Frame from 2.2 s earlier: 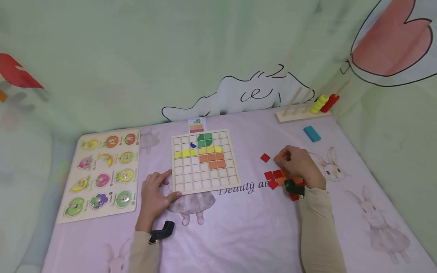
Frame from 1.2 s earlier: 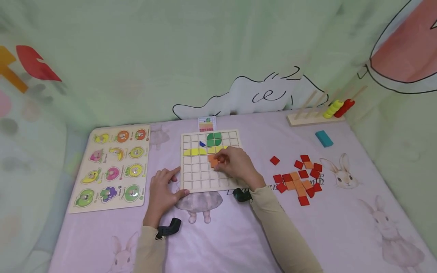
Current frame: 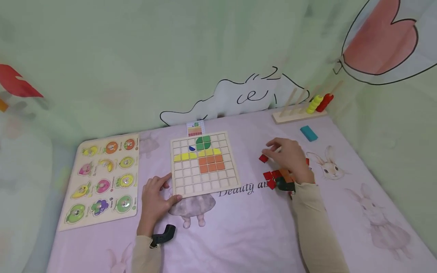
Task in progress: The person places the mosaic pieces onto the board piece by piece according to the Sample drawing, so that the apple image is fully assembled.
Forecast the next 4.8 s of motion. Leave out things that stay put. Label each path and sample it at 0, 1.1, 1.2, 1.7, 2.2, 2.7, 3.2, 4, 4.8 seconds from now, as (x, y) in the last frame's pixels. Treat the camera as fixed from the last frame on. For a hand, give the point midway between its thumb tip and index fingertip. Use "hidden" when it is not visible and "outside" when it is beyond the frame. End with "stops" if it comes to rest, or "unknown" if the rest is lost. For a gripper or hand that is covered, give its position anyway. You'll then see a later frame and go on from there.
orange square tile: hidden (280, 148) (267, 148) (203, 157) (194, 161) stops
orange square tile: (284, 171) (284, 171) (284, 171) (284, 171) (284, 171) (284, 171) (284, 171) (285, 172) (270, 158)
right hand: (274, 150) (287, 146) (275, 146) (214, 157) (203, 162) (205, 162) (225, 157) (296, 173) (284, 160)

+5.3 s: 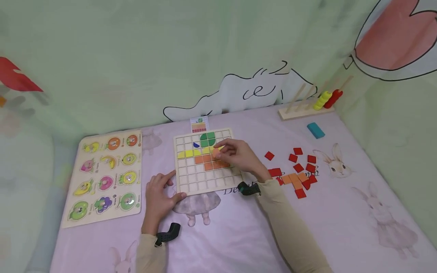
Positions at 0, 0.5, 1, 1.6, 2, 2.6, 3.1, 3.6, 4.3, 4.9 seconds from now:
orange square tile: (216, 153) (201, 165) stops
orange square tile: (286, 179) (286, 179) (286, 179) (286, 179) (286, 179) (286, 179) (287, 178) (285, 177) (244, 152) (197, 155)
right hand: (226, 153) (212, 167) (213, 169) (211, 166) (212, 166) (291, 165) (298, 179) (296, 180) (254, 152) (208, 154)

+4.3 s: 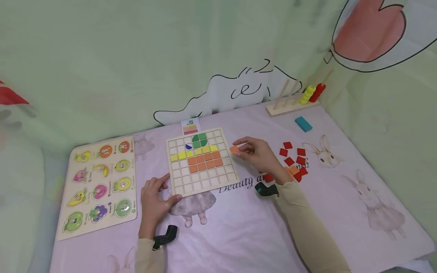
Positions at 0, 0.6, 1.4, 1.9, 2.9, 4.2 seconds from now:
orange square tile: (235, 150) (190, 157) (184, 162) stops
orange square tile: (283, 170) (283, 170) (283, 170) (283, 170) hidden (283, 159)
right hand: (244, 150) (200, 155) (195, 160) (195, 159) (255, 145) (290, 158)

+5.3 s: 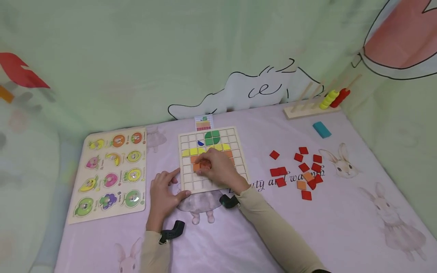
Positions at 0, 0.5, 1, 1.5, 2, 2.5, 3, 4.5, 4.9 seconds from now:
orange square tile: (301, 185) (301, 185) (301, 185) (301, 185) (302, 186) (303, 186) (286, 170) (187, 160) (187, 160)
right hand: (207, 168) (203, 168) (205, 167) (213, 162) (296, 169) (311, 187) (293, 168) (197, 159) (197, 159)

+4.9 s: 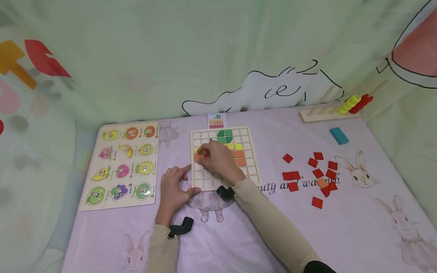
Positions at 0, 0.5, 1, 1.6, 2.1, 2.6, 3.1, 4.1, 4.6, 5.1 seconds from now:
orange square tile: (322, 183) (322, 183) (323, 183) (317, 180) (262, 165) (213, 158) (199, 167) stops
right hand: (208, 157) (270, 162) (335, 186) (326, 180) (273, 164) (223, 160) (210, 168) (213, 164) (292, 152) (298, 157)

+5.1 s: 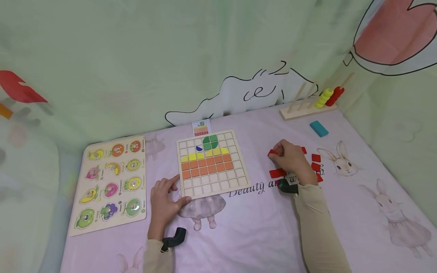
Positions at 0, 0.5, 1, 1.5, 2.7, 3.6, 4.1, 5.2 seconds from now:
red square tile: (272, 153) (247, 154) (232, 171) (230, 171) (187, 182) stops
right hand: (281, 153) (256, 155) (242, 172) (240, 173) (200, 181) (195, 181) stops

